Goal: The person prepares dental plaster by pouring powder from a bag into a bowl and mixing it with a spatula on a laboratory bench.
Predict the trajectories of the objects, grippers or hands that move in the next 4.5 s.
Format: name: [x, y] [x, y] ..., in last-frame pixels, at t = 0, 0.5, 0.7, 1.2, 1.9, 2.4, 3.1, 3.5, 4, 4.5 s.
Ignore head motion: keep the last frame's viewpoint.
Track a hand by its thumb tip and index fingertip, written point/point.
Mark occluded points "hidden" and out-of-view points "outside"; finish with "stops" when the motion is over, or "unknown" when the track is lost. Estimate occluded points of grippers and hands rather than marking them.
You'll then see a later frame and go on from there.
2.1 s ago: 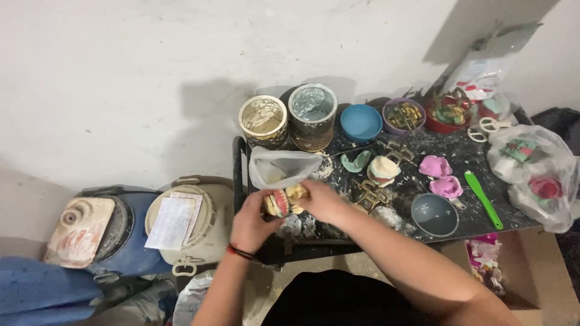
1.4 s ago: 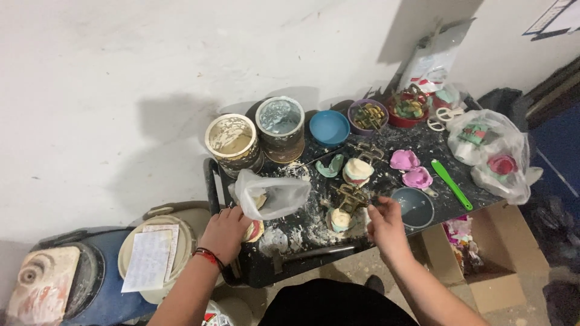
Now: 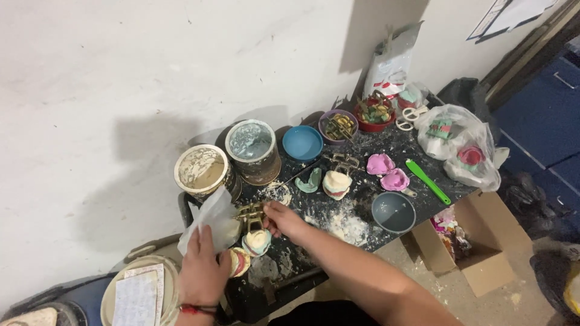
brass articulator with cream and green cast: [255, 232] [252, 219] [254, 222] [245, 212] [246, 223] stops
metal articulator with large cream cast: [338, 177] [338, 177] [338, 178] [299, 227] [281, 224] stops
gray rubber mixing bowl: [393, 213] [393, 213] [393, 213] [393, 213] [393, 213] [362, 206] [327, 218] stops
left hand: [227, 251]/[206, 226] [264, 252]/[258, 215] [263, 252]/[260, 224] [262, 241]/[251, 216] [293, 272]/[284, 250] [321, 278]/[320, 261] [294, 275]/[295, 260] [301, 183]/[299, 182] [288, 185]/[289, 188] [323, 185]/[327, 182]
right hand: [265, 208]/[260, 209] [355, 164]/[364, 169] [357, 163]/[357, 166] [297, 199]/[294, 200] [362, 229]/[355, 213] [378, 228]/[378, 220] [392, 192]/[382, 183] [400, 199]/[396, 198] [427, 208]/[427, 210] [425, 211]/[409, 201]

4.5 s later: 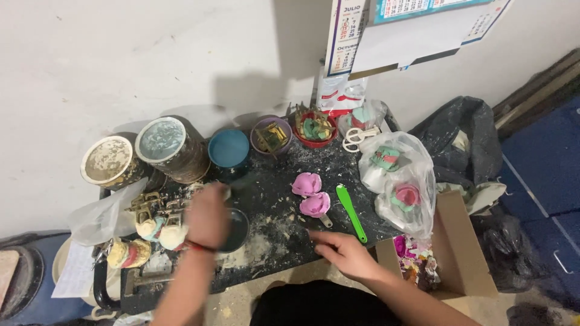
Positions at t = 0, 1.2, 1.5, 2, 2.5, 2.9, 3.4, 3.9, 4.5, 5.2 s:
thin metal scraping tool: hidden [484, 311] [563, 305] outside [576, 277] [557, 277] outside outside [571, 276] [568, 262]
metal impression tray with pink alginate: [315, 205] [447, 286] [533, 286] outside [558, 245] [557, 256] [543, 275] [563, 280] [526, 230] [543, 256]
left hand: [222, 198]/[230, 194] [460, 307]/[464, 275] [565, 281]/[557, 275] outside outside [577, 234]/[579, 251] outside/[575, 290] outside [556, 214]/[561, 230] outside/[564, 259]
right hand: [318, 247]/[309, 232] [465, 308]/[456, 311] [565, 310]/[557, 301] outside [579, 280]/outside [559, 276]/[548, 291] outside [568, 280]/[576, 308] [553, 275]/[574, 275] [578, 283]/outside

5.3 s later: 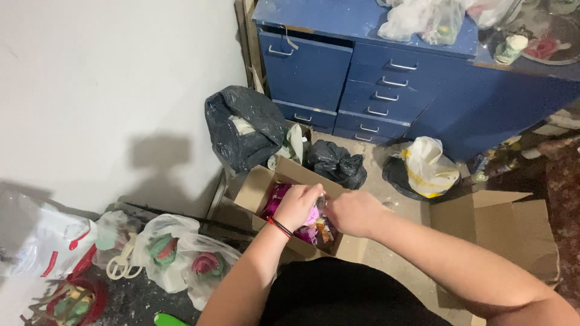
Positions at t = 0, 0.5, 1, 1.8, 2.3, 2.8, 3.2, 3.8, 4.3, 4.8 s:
thin metal scraping tool: [326, 201] [328, 192] [329, 184] [320, 191] [323, 194] [317, 199] [329, 180] [342, 176] [331, 191] [328, 200]
metal impression tray with pink alginate: [314, 210] [309, 188] [297, 180] [308, 177] [311, 176] [305, 172] [308, 172] [319, 178] [314, 188] [313, 186]
left hand: [321, 185]/[320, 205] [295, 179]/[316, 173] [280, 166]/[304, 158] [299, 164]/[311, 166] [300, 159]/[311, 161] [281, 160]/[310, 158] [284, 157]/[317, 153] [321, 172]/[324, 176] [324, 181]/[322, 177] [318, 177]/[313, 176]
right hand: [328, 217]/[341, 221] [309, 207]/[323, 220] [328, 205]/[336, 192] [330, 199]/[331, 199] [334, 195]/[337, 196] [327, 209]/[328, 207] [332, 197]/[334, 194] [331, 184]/[334, 197] [329, 217]/[347, 189] [325, 208]/[349, 207]

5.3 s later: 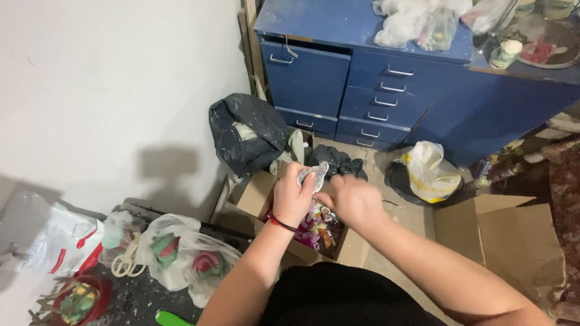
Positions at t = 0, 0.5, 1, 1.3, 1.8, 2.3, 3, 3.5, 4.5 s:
thin metal scraping tool: [386, 201] [333, 174] [396, 172] [389, 163] [355, 196] [334, 216] outside [278, 295] [363, 228]
metal impression tray with pink alginate: [315, 177] [319, 168] [324, 166] [315, 164] [320, 171] outside outside stops
small-handled impression tray with pink alginate: hidden hidden hidden hidden outside outside outside [261, 302] [340, 228]
left hand: [312, 175]/[308, 170] [313, 170]/[308, 169] [321, 167]/[314, 163] [311, 167]/[305, 164] [317, 165]/[314, 166] outside outside outside/[245, 285] [345, 217]/[350, 235]
right hand: [316, 199]/[338, 193] [318, 189]/[344, 180] [337, 190]/[347, 180] [332, 177]/[339, 174] [352, 186]/[368, 185] [338, 225]/[334, 213] outside [268, 307]/[274, 313] [371, 228]/[379, 233]

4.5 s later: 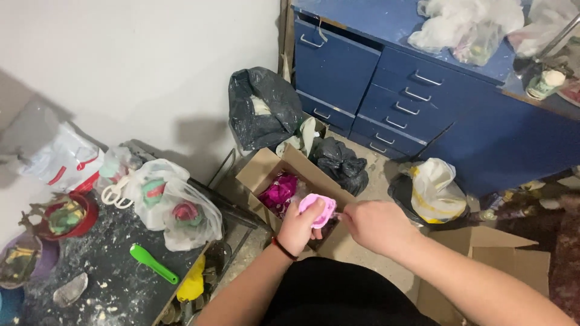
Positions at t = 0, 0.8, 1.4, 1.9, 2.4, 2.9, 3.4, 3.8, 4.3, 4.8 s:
thin metal scraping tool: [338, 215] hidden hidden [314, 176] [307, 175] [300, 173] [299, 174] [295, 185] hidden hidden
small-handled impression tray with pink alginate: [317, 209] [292, 187] [309, 189] [294, 176] [288, 186] [278, 178] [281, 174] [285, 180] [289, 174] [275, 158]
left hand: [323, 199]/[323, 218] [283, 171]/[311, 177] [303, 189]/[313, 163] [287, 167]/[308, 155] [296, 179]/[300, 157] [270, 159]/[294, 164] [272, 155]/[296, 160] [280, 160]/[300, 165] [271, 172]/[295, 146] [274, 162]/[275, 133]
right hand: [345, 216]/[353, 223] [303, 197]/[311, 204] [304, 191]/[310, 213] [307, 182]/[315, 183] [303, 170]/[307, 174] [309, 178]/[315, 176] [305, 182]/[310, 184] [296, 192]/[305, 200] [289, 183]/[292, 203] [286, 200]/[301, 205]

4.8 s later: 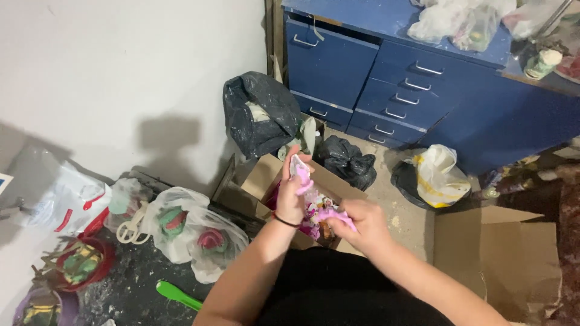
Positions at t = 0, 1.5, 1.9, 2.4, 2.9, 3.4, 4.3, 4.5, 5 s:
thin metal scraping tool: hidden [326, 180] [329, 179] [326, 191] [339, 184] [338, 187] [340, 166] [337, 169] [338, 160]
small-handled impression tray with pink alginate: [300, 175] [314, 184] [317, 182] [314, 180] [318, 185] [316, 184] [316, 181] [317, 175] [322, 166]
left hand: [304, 181]/[298, 149] [314, 172]/[327, 159] [317, 174]/[331, 158] [310, 173]/[325, 154] [313, 174]/[336, 160] [307, 174]/[333, 162] [311, 166]/[328, 161] [312, 160]/[328, 152] [314, 155]/[326, 141]
right hand: [325, 219]/[339, 222] [334, 192]/[335, 189] [338, 189]/[342, 189] [335, 203]/[340, 203] [349, 187]/[351, 188] [347, 191]/[351, 192] [351, 168]/[358, 171] [344, 174]/[349, 177] [345, 166]/[348, 170]

